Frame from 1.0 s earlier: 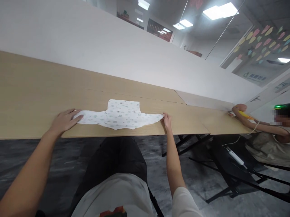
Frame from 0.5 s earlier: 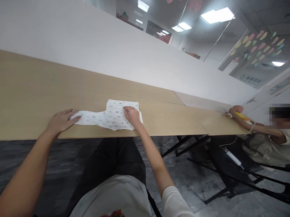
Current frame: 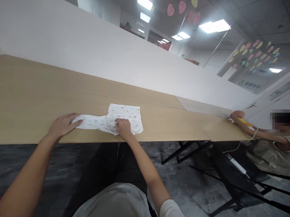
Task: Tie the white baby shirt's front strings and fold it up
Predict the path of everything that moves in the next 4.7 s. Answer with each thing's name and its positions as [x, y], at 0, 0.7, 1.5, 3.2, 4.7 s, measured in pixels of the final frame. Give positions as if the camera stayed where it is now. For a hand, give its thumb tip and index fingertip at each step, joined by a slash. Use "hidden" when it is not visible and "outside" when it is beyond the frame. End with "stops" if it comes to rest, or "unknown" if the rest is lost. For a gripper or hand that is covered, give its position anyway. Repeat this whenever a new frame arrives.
left hand: [81, 119]/[79, 115] [92, 113]/[89, 104] [110, 128]/[111, 127] [110, 110]/[110, 111] [114, 117]/[114, 112]
right hand: [116, 124]/[115, 121] [106, 119]/[107, 122] [129, 121]/[128, 116] [142, 114]/[140, 112] [143, 117]/[141, 116]

